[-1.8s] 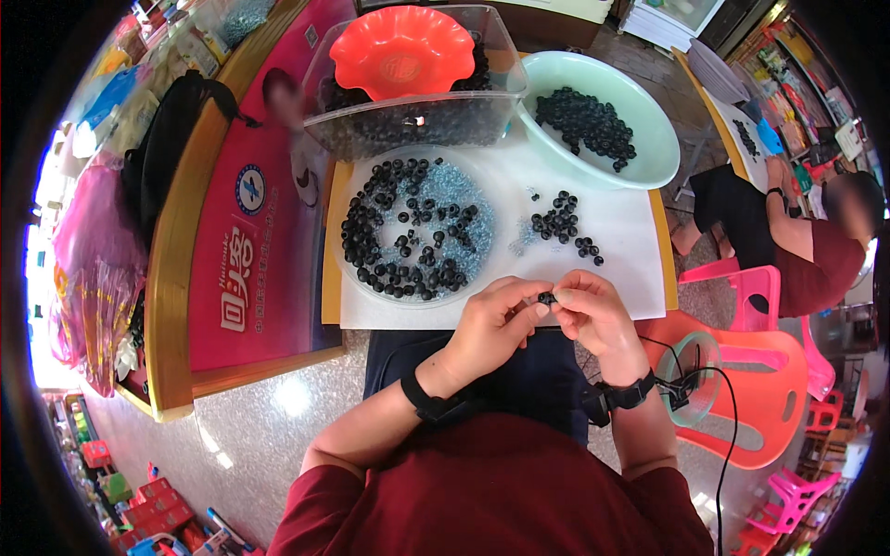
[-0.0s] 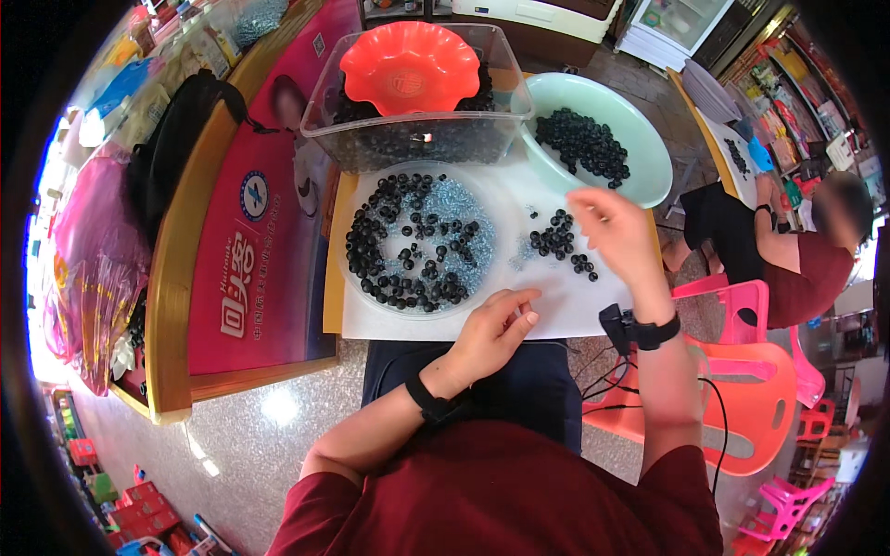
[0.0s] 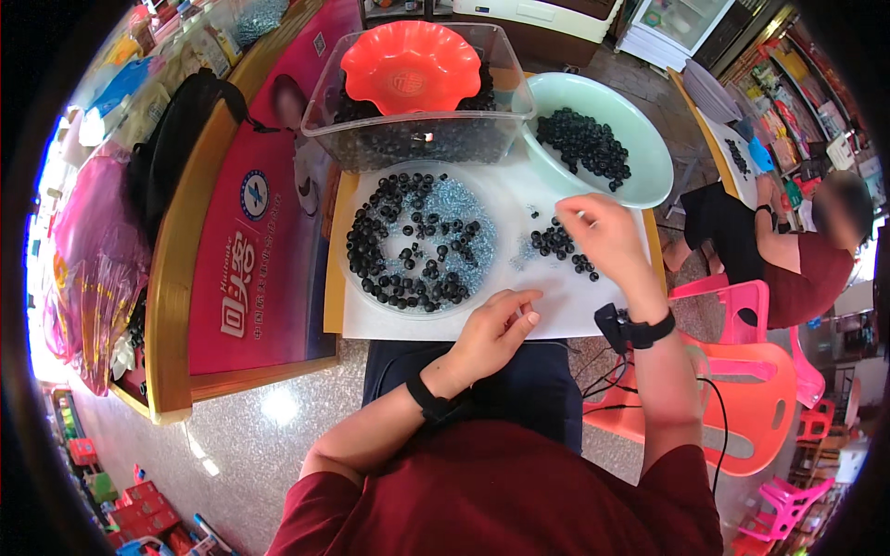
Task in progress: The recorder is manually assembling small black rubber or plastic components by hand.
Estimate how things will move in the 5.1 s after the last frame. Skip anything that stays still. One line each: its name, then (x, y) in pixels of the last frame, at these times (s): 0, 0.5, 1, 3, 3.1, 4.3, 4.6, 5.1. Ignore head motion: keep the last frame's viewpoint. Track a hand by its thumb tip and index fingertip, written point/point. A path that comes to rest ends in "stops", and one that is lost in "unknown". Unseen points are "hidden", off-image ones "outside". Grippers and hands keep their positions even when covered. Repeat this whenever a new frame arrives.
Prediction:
right hand: (573, 208)/(569, 196) (542, 214)/(544, 206) (537, 213)/(540, 209) (573, 296)/(574, 291) (573, 297)/(575, 292) (555, 222)/(555, 219) (548, 224)/(552, 223) (556, 323)/(557, 309)

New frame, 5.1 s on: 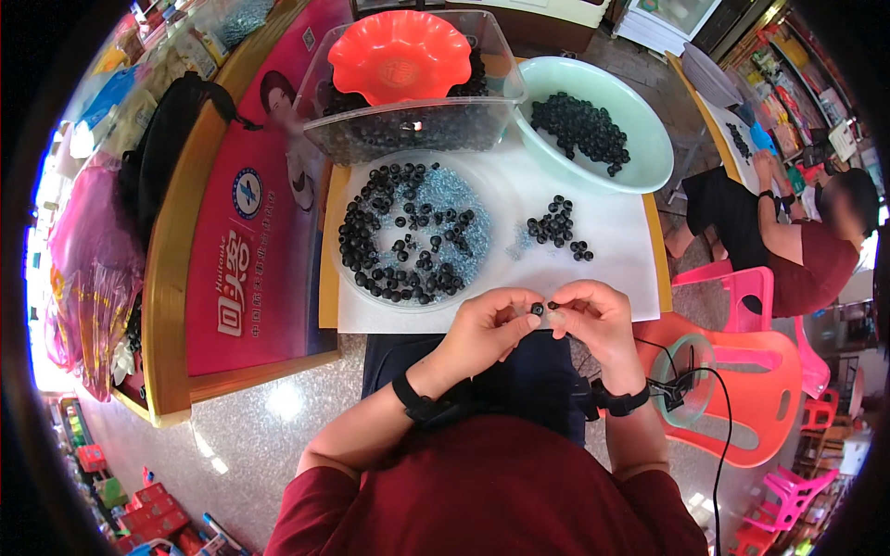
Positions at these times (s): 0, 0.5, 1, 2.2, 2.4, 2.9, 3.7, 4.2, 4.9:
small black round cap: (537, 309) (536, 311) (538, 316) (546, 326) (546, 326) (542, 314) (535, 309) (544, 326) (544, 337)
small black plug: (553, 306) (549, 316) (548, 321) (555, 334) (557, 330) (548, 329) (554, 326) (554, 330) (551, 344)
left hand: (536, 319)/(541, 304) (533, 322)/(537, 301) (534, 325)/(540, 304) (540, 336)/(548, 316) (540, 336)/(547, 316) (537, 326)/(545, 306) (533, 320)/(538, 303) (537, 334)/(547, 314) (537, 346)/(549, 328)
right hand: (553, 313)/(554, 300) (550, 326)/(553, 311) (546, 331)/(550, 313) (550, 343)/(556, 327) (553, 339)/(560, 323) (538, 339)/(551, 322) (547, 336)/(555, 318) (550, 336)/(557, 321) (547, 352)/(556, 336)

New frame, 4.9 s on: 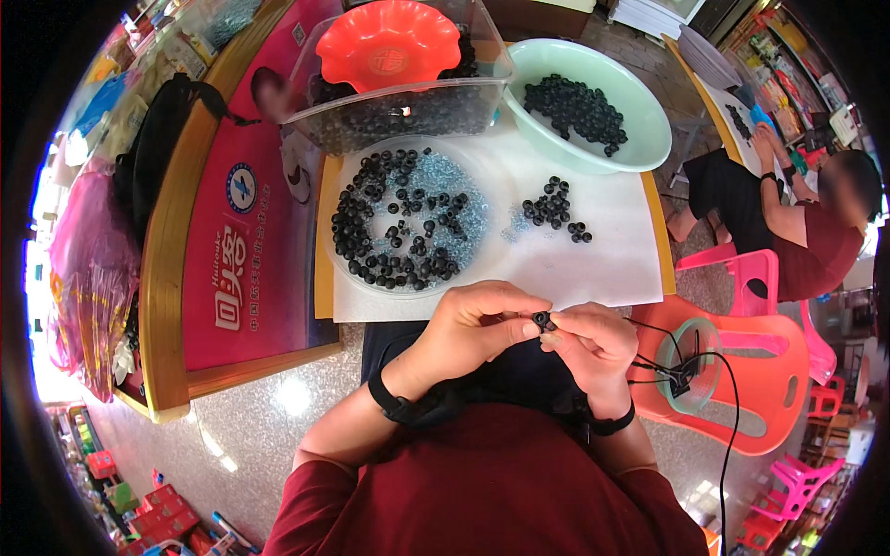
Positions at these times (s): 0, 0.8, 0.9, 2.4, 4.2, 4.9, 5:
small black round cap: (541, 320) (552, 339) (552, 338) hidden hidden hidden hidden
small black round cap: hidden hidden hidden (546, 199) (526, 292) stops
left hand: (534, 329)/(546, 310) (544, 347)/(560, 331) (545, 346)/(560, 330) (522, 285)/(533, 283) (530, 304)/(536, 293) stops
right hand: (545, 335)/(554, 318) (562, 341)/(547, 336) (560, 340)/(547, 335) (549, 214)/(547, 200) (536, 296)/(533, 288) stops

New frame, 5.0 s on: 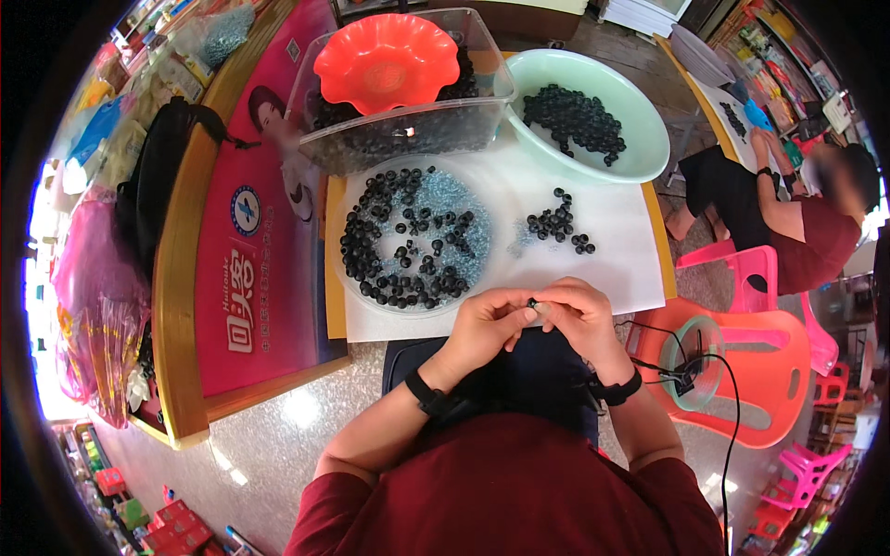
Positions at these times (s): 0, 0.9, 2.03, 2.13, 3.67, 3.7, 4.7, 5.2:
small black round cap: (531, 302) (542, 308) hidden hidden (528, 283) (528, 285) (539, 305) (545, 314)
left hand: (534, 311)/(540, 300) (539, 319)/(543, 303) (566, 285)/(575, 285) (561, 280)/(571, 276) (531, 297)/(532, 270) (531, 299)/(533, 270) (540, 319)/(543, 291) (542, 326)/(553, 303)
right hand: (541, 307)/(537, 296) (552, 206)/(548, 205) (530, 207)/(514, 188) (531, 214)/(516, 195) (547, 308)/(551, 289) (547, 308)/(551, 289) (559, 315)/(550, 302) (561, 322)/(556, 307)

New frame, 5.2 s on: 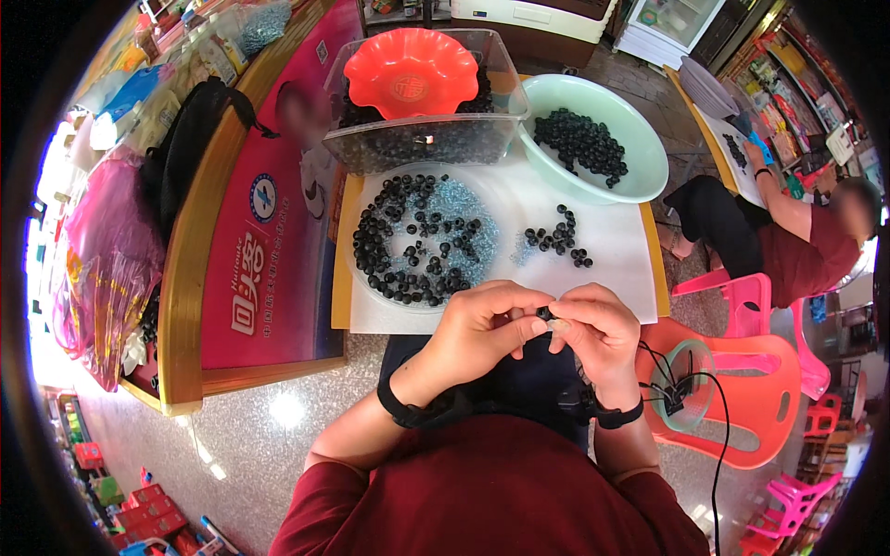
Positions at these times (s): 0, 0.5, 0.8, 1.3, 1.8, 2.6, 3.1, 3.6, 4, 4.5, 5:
left hand: (540, 324)/(551, 303) (543, 330)/(554, 307) (541, 324)/(551, 303) (536, 309)/(539, 287) (537, 311)/(539, 298) (531, 306)/(534, 288) (533, 307)/(536, 289) stops
right hand: (558, 322)/(554, 307) (567, 315)/(540, 311) (559, 310)/(535, 308) (612, 177)/(614, 159) (549, 233)/(549, 232) (555, 265)/(552, 258) (555, 263)/(556, 260) (556, 268)/(557, 261) (538, 302)/(538, 298) (536, 309)/(531, 297) (557, 249)/(557, 242)

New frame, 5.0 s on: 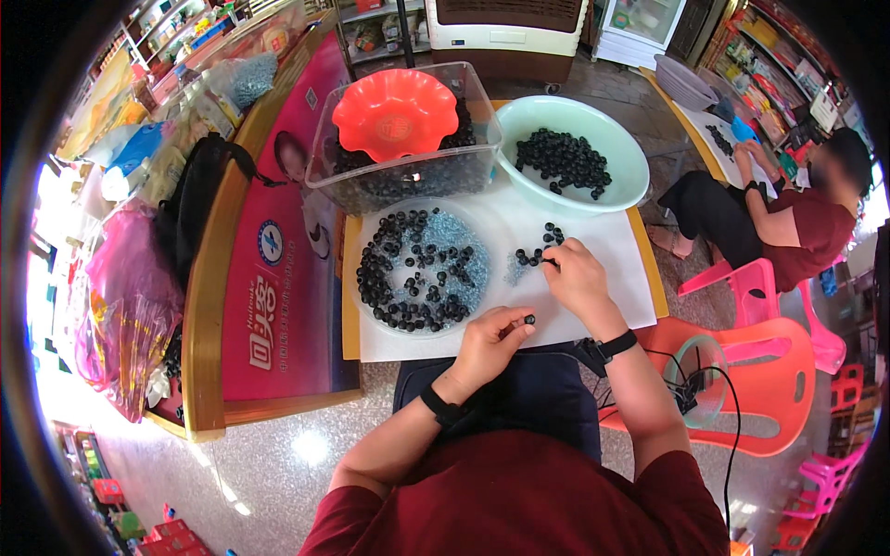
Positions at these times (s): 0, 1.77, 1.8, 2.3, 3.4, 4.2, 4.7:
small black round cap: (530, 320) (537, 323) (537, 324) (539, 331) (550, 321) hidden hidden
small black plug: (548, 260) (548, 327) (548, 327) (547, 333) hidden hidden hidden
right hand: (549, 265)/(549, 259) (551, 334)/(551, 319) (551, 335)/(551, 319) (549, 340)/(549, 326) (555, 316)/(548, 315) (555, 239)/(550, 235) (546, 270)/(541, 261)

